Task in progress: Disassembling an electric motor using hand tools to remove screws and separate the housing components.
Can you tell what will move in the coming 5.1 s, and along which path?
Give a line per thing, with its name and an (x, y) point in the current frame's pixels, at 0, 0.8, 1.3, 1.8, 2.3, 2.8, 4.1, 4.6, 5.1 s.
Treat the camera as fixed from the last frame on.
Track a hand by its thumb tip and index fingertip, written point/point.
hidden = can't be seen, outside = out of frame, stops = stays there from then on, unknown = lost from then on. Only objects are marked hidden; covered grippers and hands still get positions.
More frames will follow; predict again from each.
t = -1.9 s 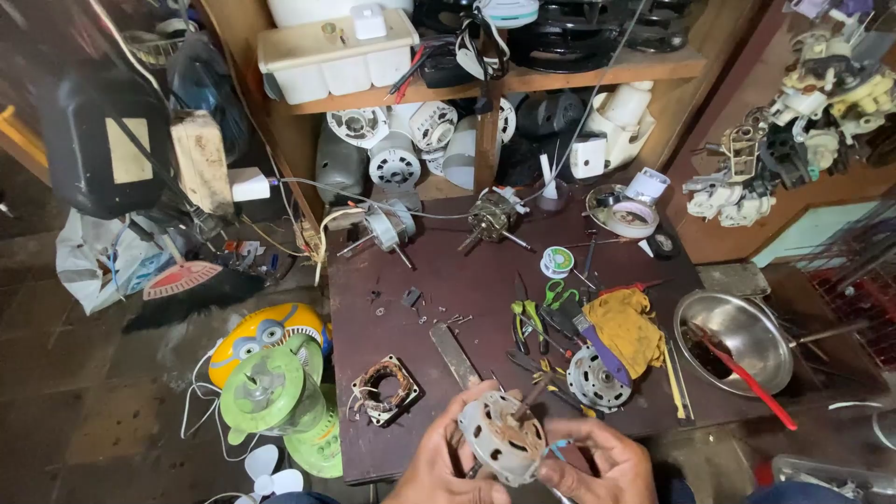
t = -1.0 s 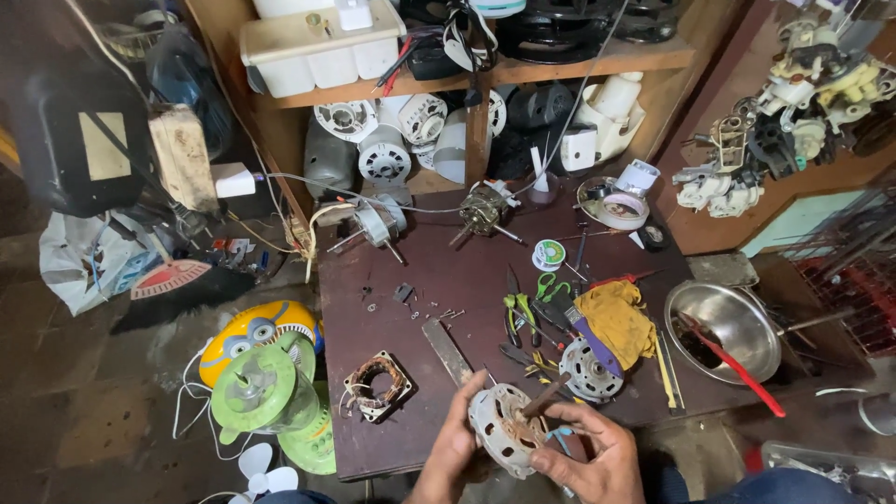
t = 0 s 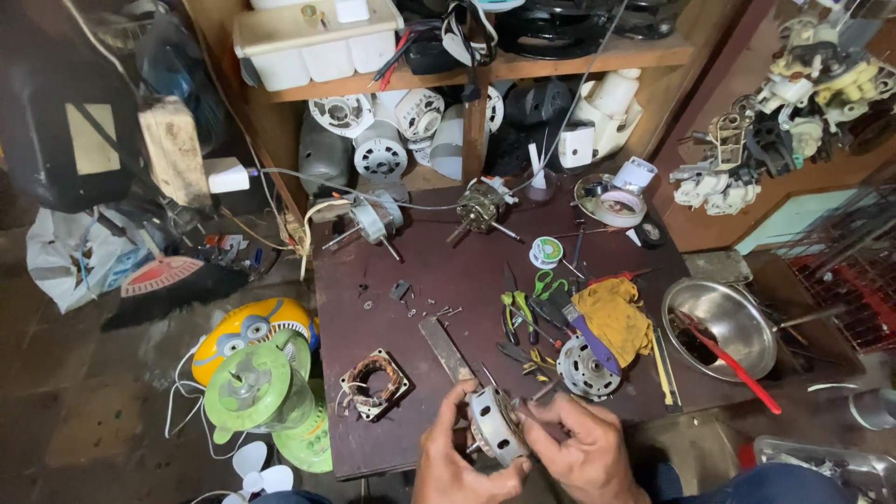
grey motor housing with shaft: (497, 427) (495, 425) (497, 423) (497, 423) (498, 421) (493, 419) (495, 421) (476, 411) (440, 390)
folded brown sandpaper: (543, 417) (542, 417) (552, 417) (555, 416) (567, 405) (569, 398) (567, 406) (607, 399) (584, 408)
left hand: (526, 456)/(486, 384) (523, 461)/(486, 383) (523, 454)/(481, 381) (524, 456)/(482, 380) (519, 455)/(472, 378) (512, 451)/(465, 379) (524, 453)/(474, 377) (508, 445)/(459, 373) (460, 413)/(417, 357)
right hand: (526, 417)/(538, 425) (527, 420)/(521, 404) (529, 416)/(520, 399) (530, 407)/(525, 392) (541, 393)/(538, 384) (541, 388)/(543, 374) (537, 388)/(539, 407) (617, 346)/(594, 345) (565, 370)/(560, 356)

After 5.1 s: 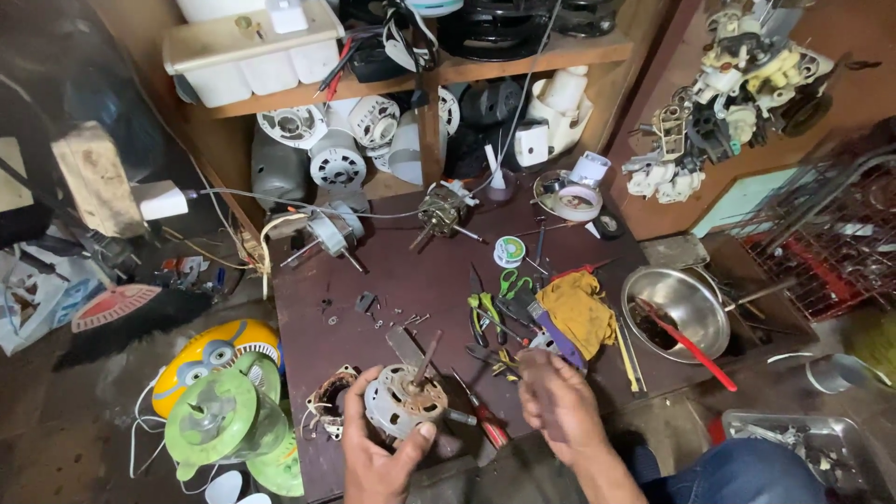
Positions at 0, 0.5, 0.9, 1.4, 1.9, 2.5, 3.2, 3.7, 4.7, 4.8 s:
grey motor housing with shaft: (406, 403) (407, 401) (413, 397) (420, 399) (457, 422) (454, 416) (448, 415) (445, 415) (391, 397) (389, 397)
folded brown sandpaper: (549, 406) (524, 397) (524, 397) (524, 397) (524, 397) hidden hidden hidden (514, 407) (511, 406)
red toothbrush: (692, 347) (666, 314) (704, 323) (705, 343) (538, 428) (533, 407) (510, 419) (510, 415) (696, 350) (696, 350)
left hand: (427, 425)/(382, 371) (427, 424)/(385, 372) (436, 417)/(391, 369) (438, 421)/(399, 367) (465, 438)/(455, 392) (474, 445)/(441, 384) (478, 445)/(427, 379) (472, 441)/(418, 380) (401, 418)/(381, 369) (400, 415)/(378, 370)
right hand: (533, 368)/(527, 355) (667, 323)/(669, 309) (726, 338)/(713, 359) (744, 361)/(742, 375) (551, 445)/(542, 429) (553, 428)/(544, 415) (532, 434)/(524, 427) (534, 434)/(527, 425) (514, 420)/(519, 406) (518, 417)/(523, 401)

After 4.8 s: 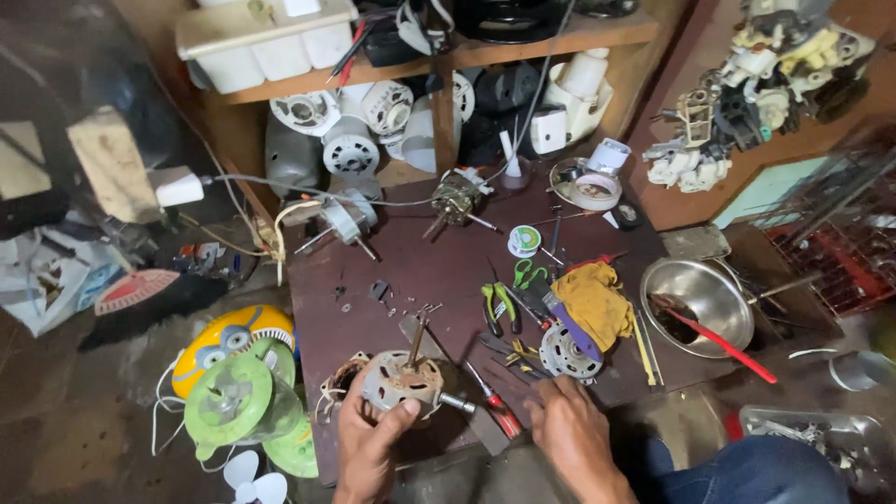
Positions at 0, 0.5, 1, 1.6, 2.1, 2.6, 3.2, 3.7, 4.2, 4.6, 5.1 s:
grey motor housing with shaft: (403, 385) (425, 393) (447, 402) (458, 408) (460, 410) (466, 416) (469, 417) (470, 421) (471, 422) (471, 420) (462, 418)
folded brown sandpaper: (525, 396) (556, 404) (579, 413) (525, 400) (518, 406) (512, 412) (514, 411) (523, 410) (534, 397) (539, 392) (523, 390)
left hand: (414, 402)/(392, 357) (443, 417)/(411, 361) (465, 427)/(432, 366) (485, 442)/(443, 373) (487, 444)/(446, 373) (493, 449)/(453, 376) (495, 453)/(452, 382) (499, 456)/(453, 384) (501, 453)/(453, 387) (495, 450)/(452, 385) (487, 449)/(441, 382)
right hand: (531, 408)/(537, 392) (589, 420)/(582, 397) (610, 375)/(586, 346) (542, 396)/(519, 371) (504, 407)/(505, 394) (494, 410)/(495, 401) (497, 412)/(495, 413) (496, 404)/(503, 412) (513, 395)/(519, 392) (519, 386)/(521, 392) (511, 385)/(508, 376)

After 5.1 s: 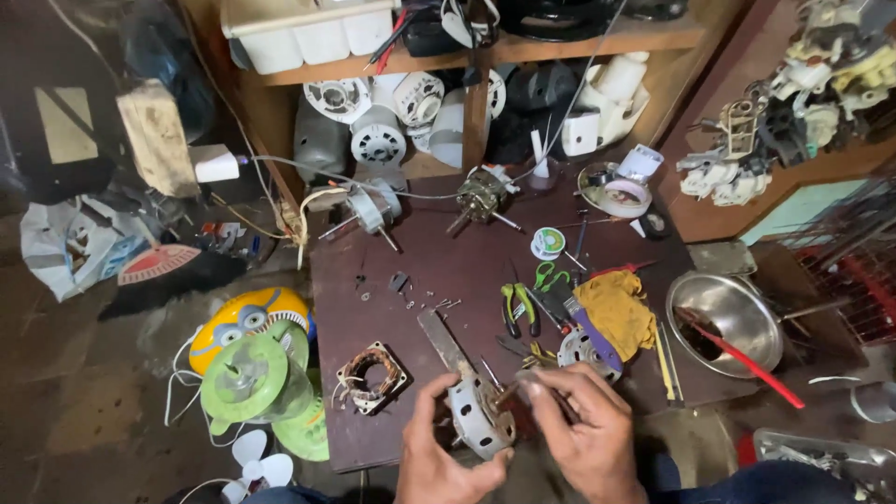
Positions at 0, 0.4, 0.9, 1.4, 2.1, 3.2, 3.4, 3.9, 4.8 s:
folded brown sandpaper: (550, 393) (553, 380) (555, 381) (548, 390) (514, 402) (533, 399) (518, 407) (525, 407) (526, 403)
left hand: (505, 449)/(462, 378) (505, 450)/(461, 377) (508, 450)/(464, 373) (501, 444)/(461, 375) (490, 433)/(447, 377) stops
right hand: (535, 387)/(533, 378) (538, 377)/(552, 389) (540, 379)/(554, 396) (529, 381)/(535, 393) (491, 392)/(510, 404) (514, 386)/(516, 401) (497, 394)/(514, 407) (509, 392)/(510, 405) (511, 385)/(525, 405)

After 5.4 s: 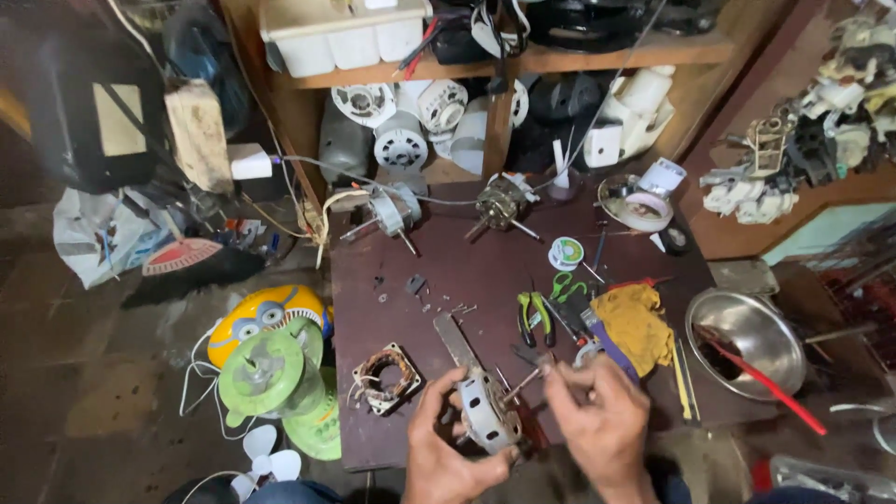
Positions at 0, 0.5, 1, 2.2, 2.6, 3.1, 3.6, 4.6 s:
grey motor housing with shaft: (490, 412) (486, 407) (483, 411) (486, 414) (476, 401) (507, 415) (515, 421) (507, 414)
folded brown sandpaper: (560, 378) (549, 395) (531, 414) (557, 394) (594, 402) (556, 391) (567, 394) (571, 420)
left hand: (509, 444)/(470, 371) (515, 440)/(469, 369) (508, 442)/(466, 366) (504, 435)/(464, 376) (505, 431)/(449, 362) (542, 468)/(477, 382) (526, 446)/(519, 393) (524, 434)/(507, 397)
right hand: (551, 370)/(568, 389) (546, 390)/(556, 405) (512, 401)/(528, 413) (533, 378)/(544, 396) (604, 373)/(613, 379) (563, 392)/(569, 391) (548, 387)/(555, 391) (546, 407)/(560, 421)

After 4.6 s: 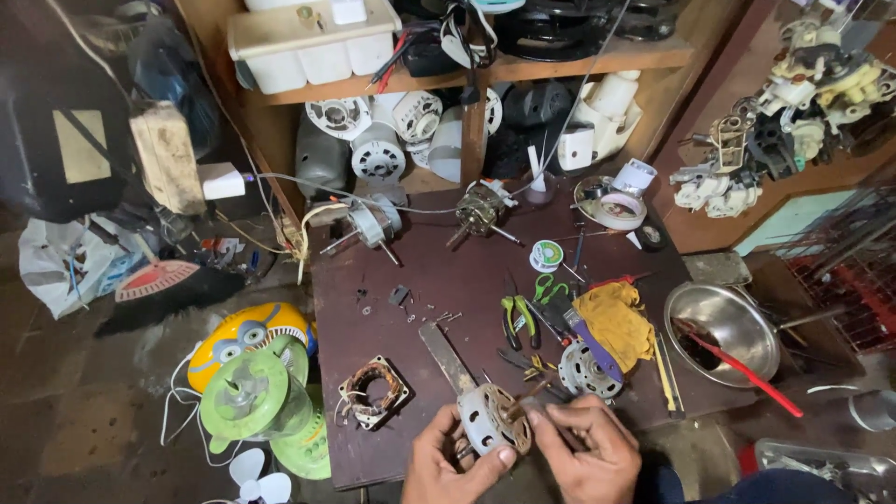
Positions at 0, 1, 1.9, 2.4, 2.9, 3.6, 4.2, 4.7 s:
folded brown sandpaper: (556, 424) (544, 429) (571, 402) (572, 395) (560, 390) (546, 424) (569, 398) (569, 403)
left hand: (511, 441)/(493, 405) (516, 458)/(490, 415) (518, 457)/(479, 416) (504, 458)/(473, 414) (503, 452)/(480, 426) unknown
right hand: (532, 412)/(545, 425) (517, 416)/(530, 429) (540, 389)/(556, 411) (540, 384)/(554, 401) (535, 393)/(553, 415) (522, 406)/(538, 430) (529, 389)/(548, 417) (532, 389)/(553, 425)

